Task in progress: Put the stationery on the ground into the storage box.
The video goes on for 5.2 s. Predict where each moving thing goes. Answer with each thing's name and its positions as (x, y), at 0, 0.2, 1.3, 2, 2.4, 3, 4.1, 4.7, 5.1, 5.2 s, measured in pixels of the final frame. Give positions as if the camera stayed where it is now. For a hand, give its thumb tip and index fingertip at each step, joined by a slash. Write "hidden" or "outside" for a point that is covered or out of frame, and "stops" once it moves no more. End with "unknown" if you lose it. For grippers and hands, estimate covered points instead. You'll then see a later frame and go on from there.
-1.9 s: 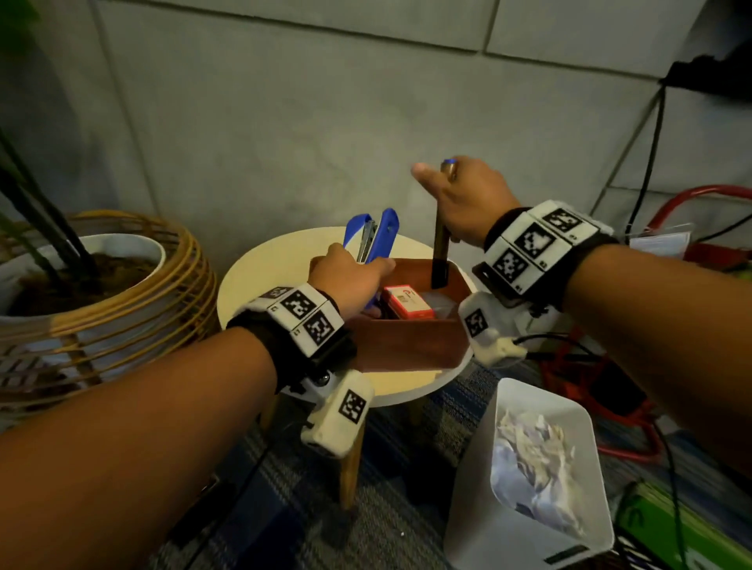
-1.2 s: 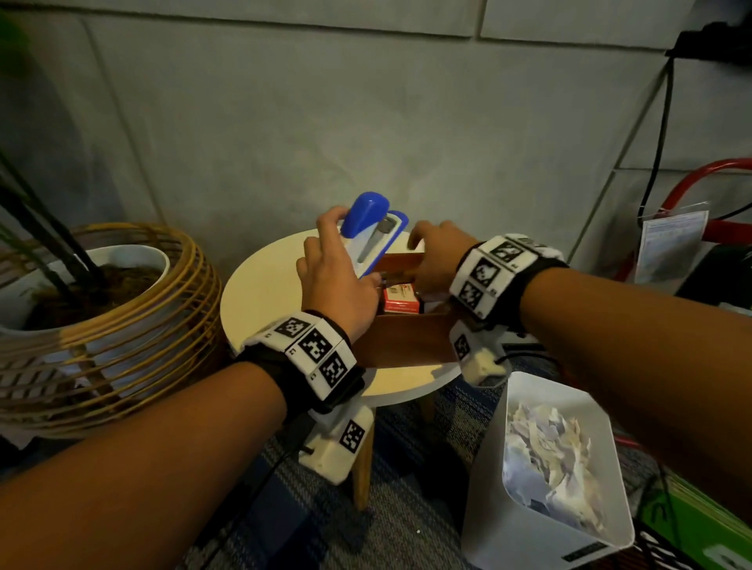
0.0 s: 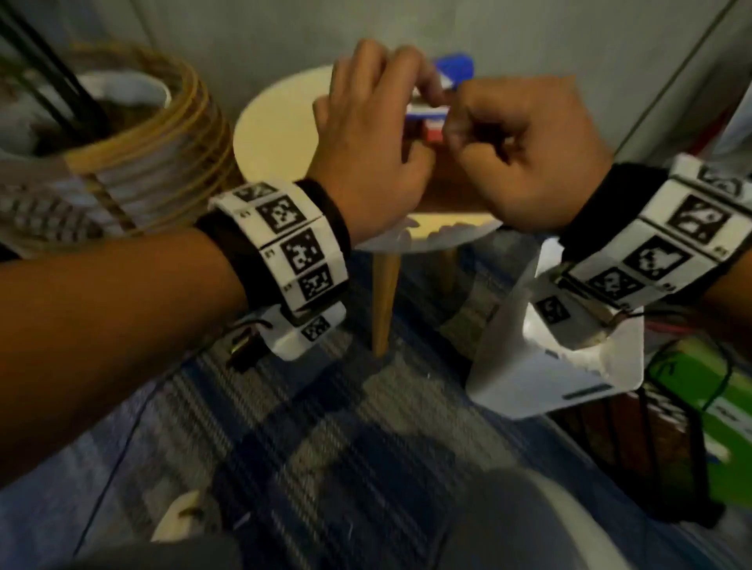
left hand: (421, 152)/(423, 112) (377, 317)/(375, 316) (237, 499)/(241, 492) (236, 508)/(228, 500) (226, 499)/(235, 491) (246, 440)/(245, 448) (442, 351)/(442, 346) (573, 341)/(569, 338) (539, 398)/(574, 363) (534, 394)/(576, 362)
right hand: (462, 145)/(454, 158) (425, 308)/(431, 323) (351, 531)/(344, 533) (340, 536)/(323, 518) (331, 502)/(328, 508) (428, 389)/(422, 391) (522, 317)/(521, 319) (614, 375)/(587, 344) (634, 510)/(618, 499) (585, 559)/(574, 551)

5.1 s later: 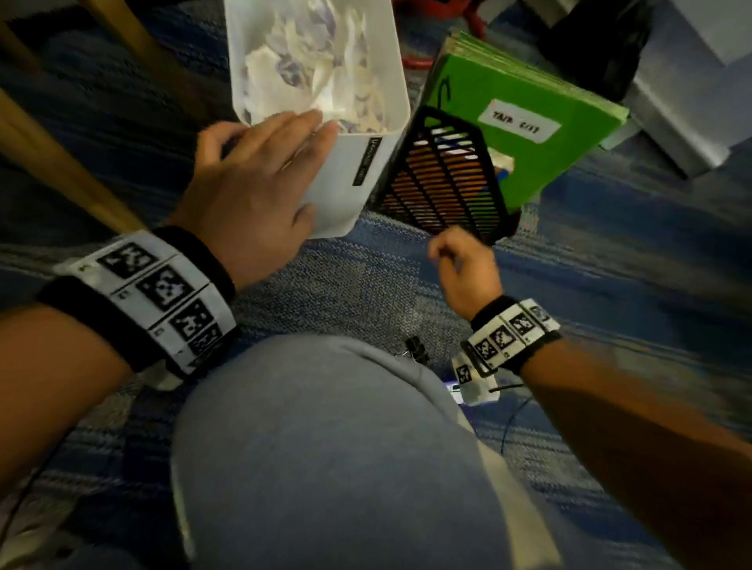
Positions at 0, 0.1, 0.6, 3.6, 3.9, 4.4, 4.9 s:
blue and white stapler: (452, 390) (452, 390) hidden (415, 324) (403, 270) outside hidden
left hand: (305, 198)/(324, 126) (296, 196)/(324, 124) (291, 195)/(325, 125) (364, 312)/(382, 319) (383, 278)/(394, 227) outside unknown
right hand: (449, 258)/(433, 257) (432, 317)/(423, 316) (402, 351)/(397, 340) (405, 334)/(405, 314) (378, 270)/(375, 246) outside unknown

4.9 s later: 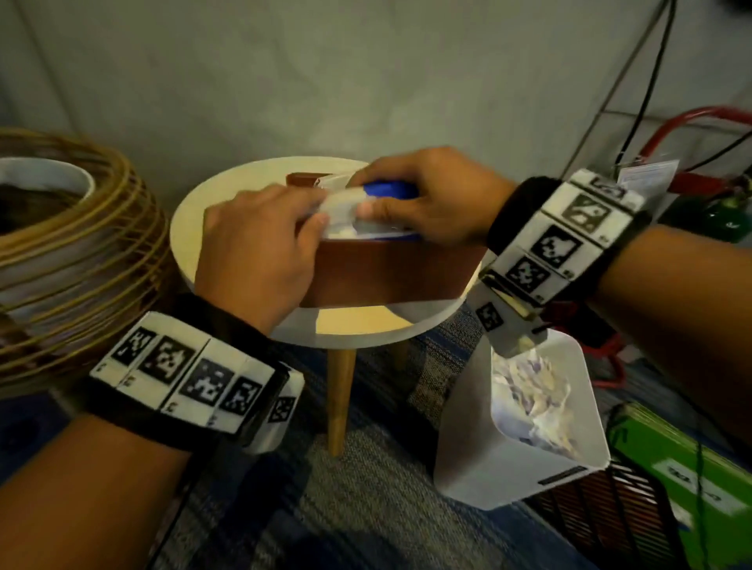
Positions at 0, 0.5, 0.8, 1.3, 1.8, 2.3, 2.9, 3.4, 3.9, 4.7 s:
white wastebasket with paper: (519, 421) (519, 421) (519, 421) (515, 405) (491, 365) (473, 403) stops
black file holder with green folders: (652, 494) (652, 494) (652, 494) (652, 494) (652, 494) (671, 506) outside outside outside (324, 57)
brown storage box: (382, 259) (382, 259) (382, 259) (382, 259) (382, 259) (382, 259) (382, 259) (382, 259) (369, 245) (397, 258)
left hand: (329, 208)/(330, 192) (369, 253)/(337, 216) (503, 371)/(519, 363) (500, 449)/(503, 403) (519, 459)/(539, 406) (589, 505)/(616, 486) (579, 426)/(600, 381) (678, 353)/(614, 210) (476, 221)/(471, 132) (310, 277)/(345, 196)
right hand: (362, 208)/(348, 185) (430, 177)/(414, 130) (560, 347)/(567, 342) (576, 416)/(571, 409) (605, 407)/(625, 430) (636, 485)/(645, 477) (692, 409)/(676, 390) outside outside (314, 4)/outside

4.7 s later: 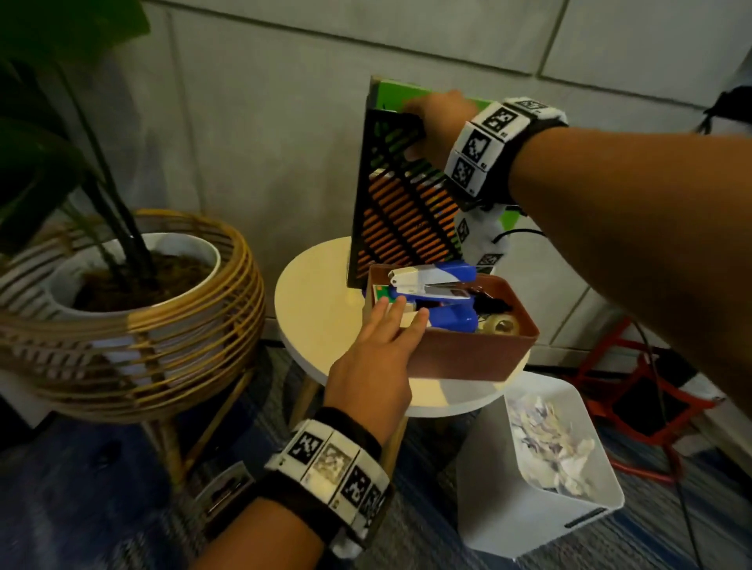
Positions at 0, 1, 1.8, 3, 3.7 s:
black file holder with green folders: (417, 194) (448, 188) stops
black and grey hole punch: (226, 494) (226, 494) (244, 508) (386, 309) (445, 277)
brown storage box: (452, 335) (428, 332) stops
left hand: (393, 358)/(428, 298) (218, 476)/(214, 479) (239, 545)/(225, 508) (366, 382)/(361, 279) (420, 310)/(429, 234)
right hand: (413, 158)/(407, 125) (245, 473)/(234, 485) (255, 549)/(244, 509) (397, 373)/(416, 273) (458, 307)/(457, 257)

